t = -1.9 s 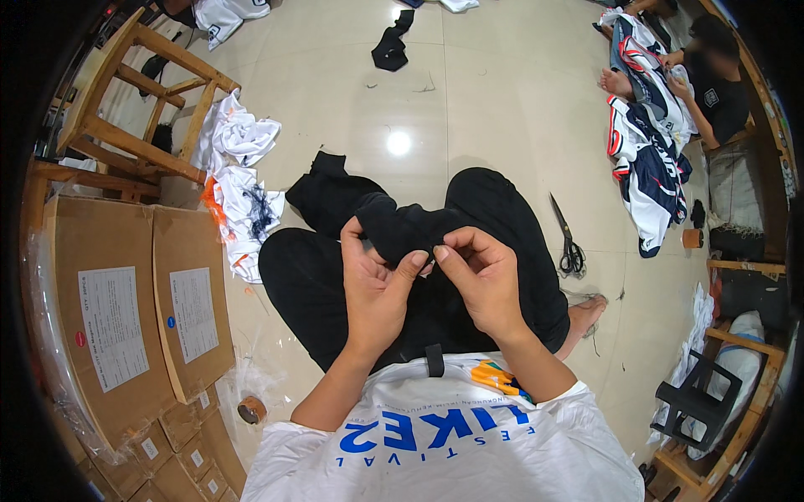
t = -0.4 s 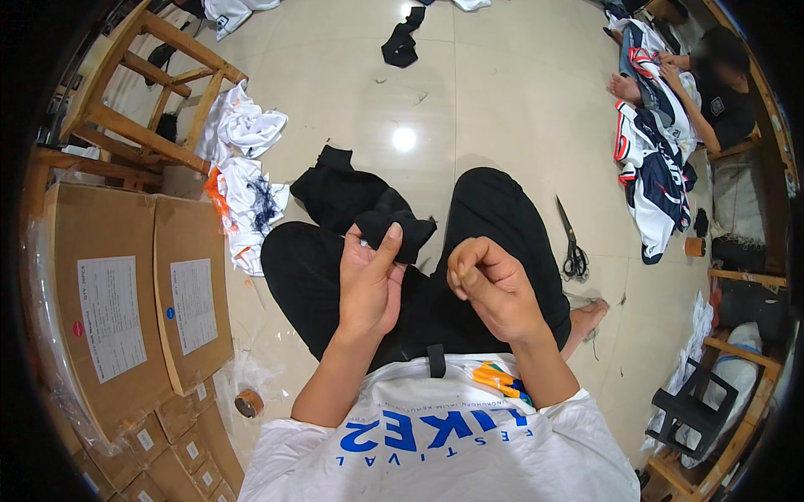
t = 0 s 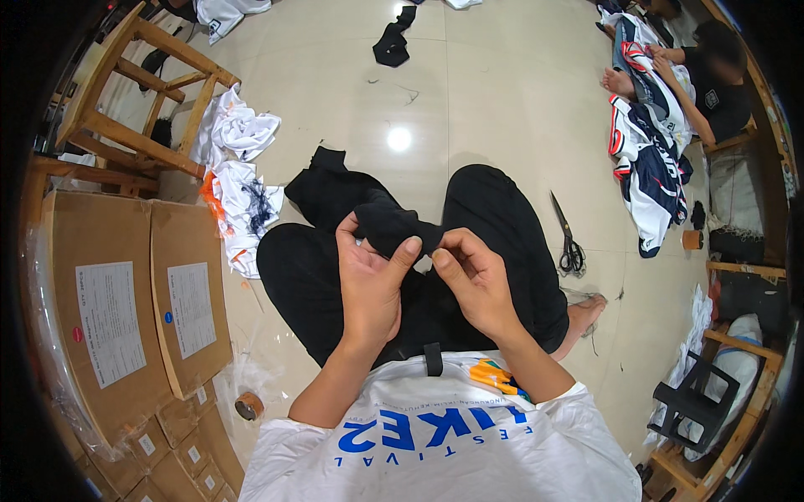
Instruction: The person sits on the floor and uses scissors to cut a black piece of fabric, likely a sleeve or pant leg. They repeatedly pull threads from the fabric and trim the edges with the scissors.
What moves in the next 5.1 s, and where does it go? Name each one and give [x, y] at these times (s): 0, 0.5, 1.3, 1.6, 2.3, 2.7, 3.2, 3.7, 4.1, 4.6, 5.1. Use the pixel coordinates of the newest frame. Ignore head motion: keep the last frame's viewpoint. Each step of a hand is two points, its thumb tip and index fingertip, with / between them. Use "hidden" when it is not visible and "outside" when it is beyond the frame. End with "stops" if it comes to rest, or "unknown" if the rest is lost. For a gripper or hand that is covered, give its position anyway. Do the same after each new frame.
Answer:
long black fabric sleeve: [364, 205] [370, 206] [372, 205] [373, 203] [369, 213] [375, 216] stops
left hand: [415, 240]/[375, 208] [427, 250]/[384, 208] [431, 255]/[384, 209] [430, 255]/[386, 208] [422, 246]/[424, 230] [424, 248]/[428, 241] [432, 260]/[430, 251] [430, 255]/[428, 246] [431, 255]/[429, 247] [418, 244]/[434, 245] [411, 236]/[426, 238]
right hand: [437, 254]/[437, 261] [444, 234]/[445, 246] [442, 263]/[450, 265] [450, 267]/[458, 267] [458, 280]/[455, 275] [459, 270]/[455, 269] [457, 267]/[453, 267] [451, 267]/[449, 260] [448, 261]/[451, 256] [453, 260]/[455, 261] [461, 254]/[461, 253]

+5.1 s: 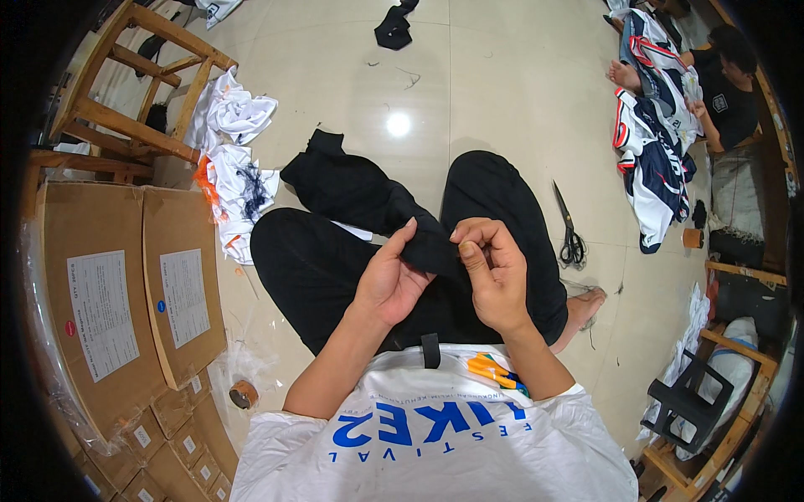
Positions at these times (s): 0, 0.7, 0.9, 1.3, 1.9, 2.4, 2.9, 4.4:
long black fabric sleeve: [374, 201] [374, 203] [377, 204] [363, 210] [359, 199] [380, 197] [385, 183] [425, 197]
left hand: [410, 223]/[426, 226] [375, 218]/[399, 214] [367, 215]/[384, 207] [341, 216]/[347, 211] [320, 181]/[326, 175] [313, 183]/[322, 172] [286, 160]/[281, 150] [274, 162]/[256, 156]
right hand: [462, 243]/[462, 242] [454, 251]/[455, 253] [467, 247]/[467, 251] [491, 237]/[486, 240] [514, 218]/[509, 222] [539, 206]/[534, 208] [583, 203]/[577, 205] [618, 233]/[613, 233]

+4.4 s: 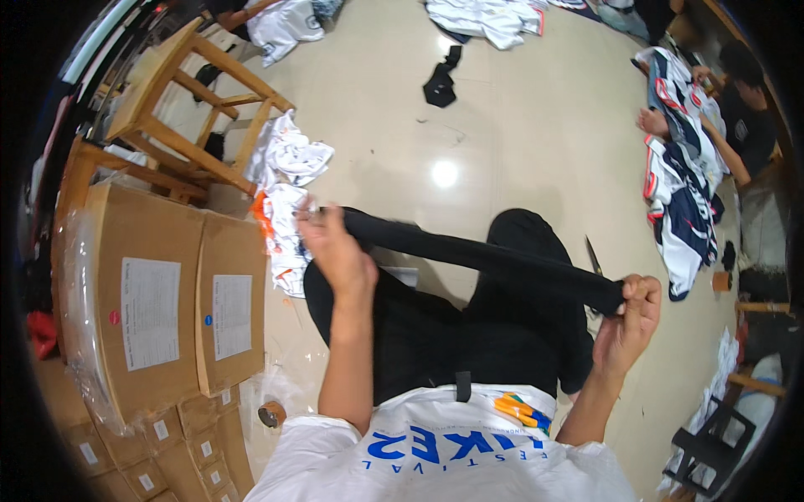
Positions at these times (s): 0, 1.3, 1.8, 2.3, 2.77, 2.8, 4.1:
long black fabric sleeve: [465, 252] [444, 244] [440, 243] [437, 241] [440, 245] stops
left hand: [332, 208]/[316, 201] [452, 276]/[479, 270] [477, 286]/[483, 282] [478, 281]/[474, 270] [485, 290]/[477, 268] [485, 290]/[477, 268] [491, 306]/[486, 282]
right hand: [634, 284]/[630, 285] [508, 303]/[509, 303] [496, 312]/[500, 312] [500, 299]/[504, 298] [508, 304]/[517, 294] [509, 305]/[517, 294] [505, 284]/[504, 286]

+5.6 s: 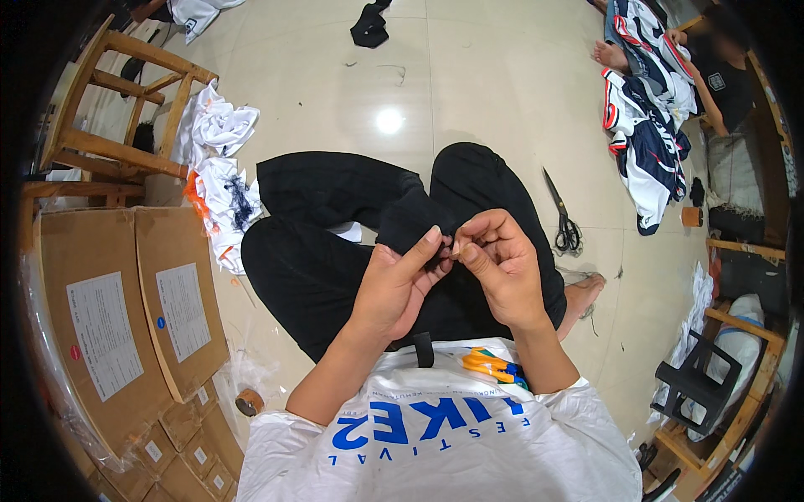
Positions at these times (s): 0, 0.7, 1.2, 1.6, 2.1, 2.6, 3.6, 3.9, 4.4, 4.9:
left hand: [434, 234]/[434, 227] [431, 232]/[429, 219] [421, 224]/[420, 215] [410, 212]/[415, 202] [433, 230]/[413, 210] [428, 231]/[414, 210] [438, 235]/[409, 192] [439, 240]/[413, 193] [433, 238]/[410, 200] [432, 240]/[408, 203]
right hand: [465, 250]/[465, 231] [451, 246]/[457, 241] [451, 249]/[457, 248] [456, 244]/[455, 250] [451, 238]/[455, 239] [452, 235]/[450, 240] [452, 219]/[448, 229] [455, 218]/[456, 223] [449, 237]/[449, 219] [446, 239]/[447, 220]

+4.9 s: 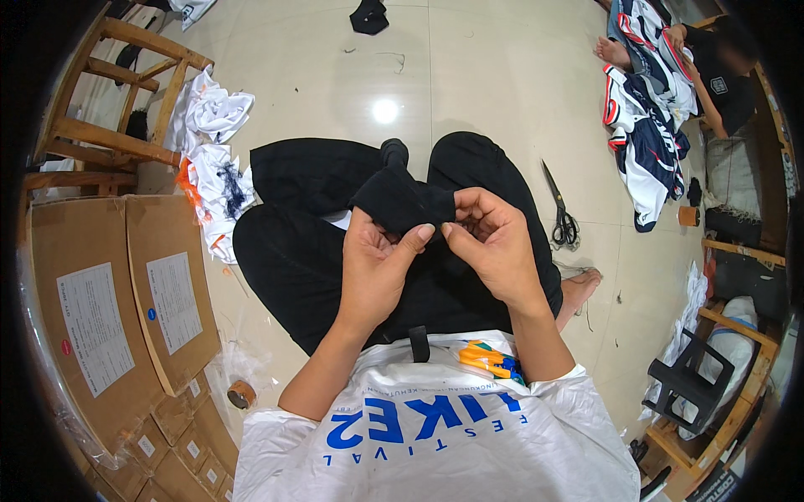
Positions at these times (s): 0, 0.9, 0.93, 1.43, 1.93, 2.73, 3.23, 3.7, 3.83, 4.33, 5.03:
left hand: [431, 229]/[406, 190] [426, 231]/[401, 190] [425, 230]/[399, 191] [418, 210]/[414, 213] [409, 210]/[420, 227] [413, 207]/[409, 203] [418, 205]/[412, 193] [428, 223]/[408, 200] [427, 223]/[408, 201] [427, 227]/[413, 204] [428, 227]/[417, 206]
right hand: [444, 229]/[446, 209] [444, 240]/[445, 242] [446, 239]/[447, 241] [440, 246]/[439, 241] [440, 235]/[436, 236] [447, 233]/[451, 240] [442, 218]/[439, 229] [448, 210]/[449, 216] [445, 211]/[446, 215] [440, 233]/[444, 214] [465, 245]/[461, 215]

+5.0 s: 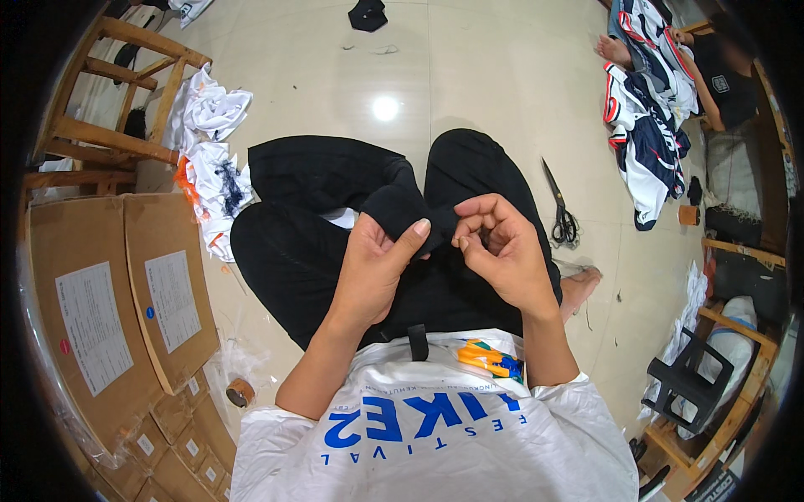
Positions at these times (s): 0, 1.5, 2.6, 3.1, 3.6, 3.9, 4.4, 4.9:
long black fabric sleeve: [369, 176] [369, 175] [379, 174] [376, 174] [377, 174] [376, 175] [378, 175] [399, 183]
large black scissors: [562, 208] [562, 218] [503, 289] [501, 290] [500, 287] [500, 286] [502, 286] [524, 217]
left hand: [426, 225]/[415, 204] [442, 230]/[426, 208] [450, 224]/[430, 197] [446, 229]/[426, 202] [450, 229]/[430, 201] [451, 231]/[429, 206] [453, 231]/[430, 201] [465, 251]/[449, 207]
right hand: [463, 243]/[459, 213] [563, 229]/[559, 229] [499, 325]/[518, 325] [501, 323]/[519, 323] [503, 322]/[520, 322] [503, 321]/[520, 321] [507, 321]/[524, 323] [509, 256]/[509, 261]

